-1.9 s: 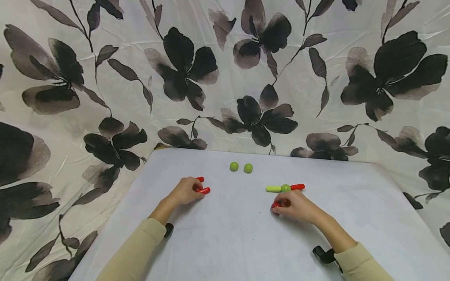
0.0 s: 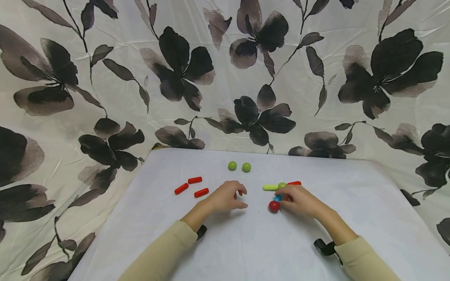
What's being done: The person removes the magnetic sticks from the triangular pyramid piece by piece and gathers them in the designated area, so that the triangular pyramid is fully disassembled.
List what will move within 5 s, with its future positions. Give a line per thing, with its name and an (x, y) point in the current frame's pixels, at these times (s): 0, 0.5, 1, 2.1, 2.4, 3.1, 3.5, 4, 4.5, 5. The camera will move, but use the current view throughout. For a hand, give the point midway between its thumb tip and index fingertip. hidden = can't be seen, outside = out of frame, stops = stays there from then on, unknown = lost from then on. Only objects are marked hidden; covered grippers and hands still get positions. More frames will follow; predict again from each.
red magnetic ball: (274, 207) (263, 203) (265, 203) (255, 204) (255, 196) (265, 175) (267, 170) stops
left hand: (240, 199) (257, 204) (258, 203) (246, 202) (247, 194) (254, 175) (255, 169) (254, 170) (262, 190) (265, 193)
right hand: (270, 199) (264, 201) (263, 202) (264, 202) (265, 202) (277, 190) stops

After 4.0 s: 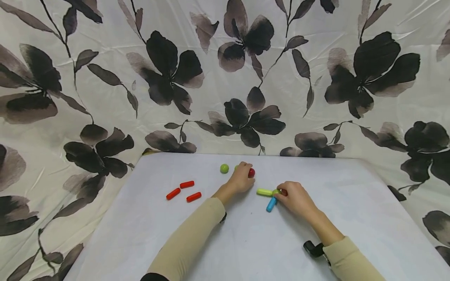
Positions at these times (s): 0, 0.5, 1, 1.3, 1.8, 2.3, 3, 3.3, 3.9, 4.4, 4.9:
yellow-green magnetic stick: (264, 192) (264, 193) (264, 194) (264, 195) (264, 196) (256, 198) (208, 206) (189, 210) (177, 207) stops
left hand: (246, 172) (254, 192) (257, 195) (257, 195) (256, 198) (248, 200) (202, 207) (184, 211) (171, 209) (186, 201) (248, 206)

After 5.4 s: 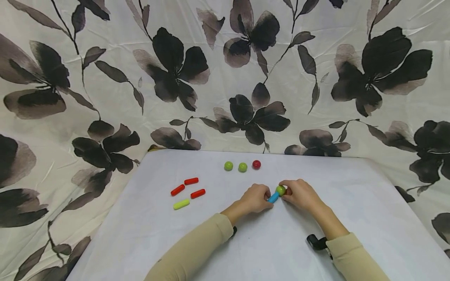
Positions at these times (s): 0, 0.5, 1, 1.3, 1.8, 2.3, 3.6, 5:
blue magnetic stick: (274, 198) (273, 197) (269, 198) (256, 197) (222, 202) (206, 208) (198, 207) (198, 208)
red magnetic stick: (289, 191) (290, 191) (290, 190) (291, 190) (291, 189) (291, 190) (285, 204) (275, 202)
left hand: (264, 201) (263, 199) (259, 199) (247, 200) (215, 204) (198, 210) (191, 209) (263, 205)

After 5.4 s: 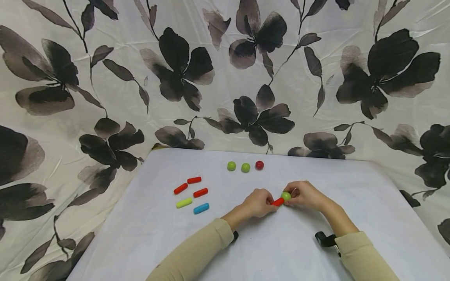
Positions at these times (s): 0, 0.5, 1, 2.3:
green magnetic ball: (285, 197) (287, 196) (287, 195) (286, 175)
red magnetic stick: (278, 202) (268, 203) (237, 193) (219, 195)
left hand: (267, 206) (258, 206) (229, 195) (210, 198)
right hand: (276, 198) (278, 197) (278, 196) (277, 174)

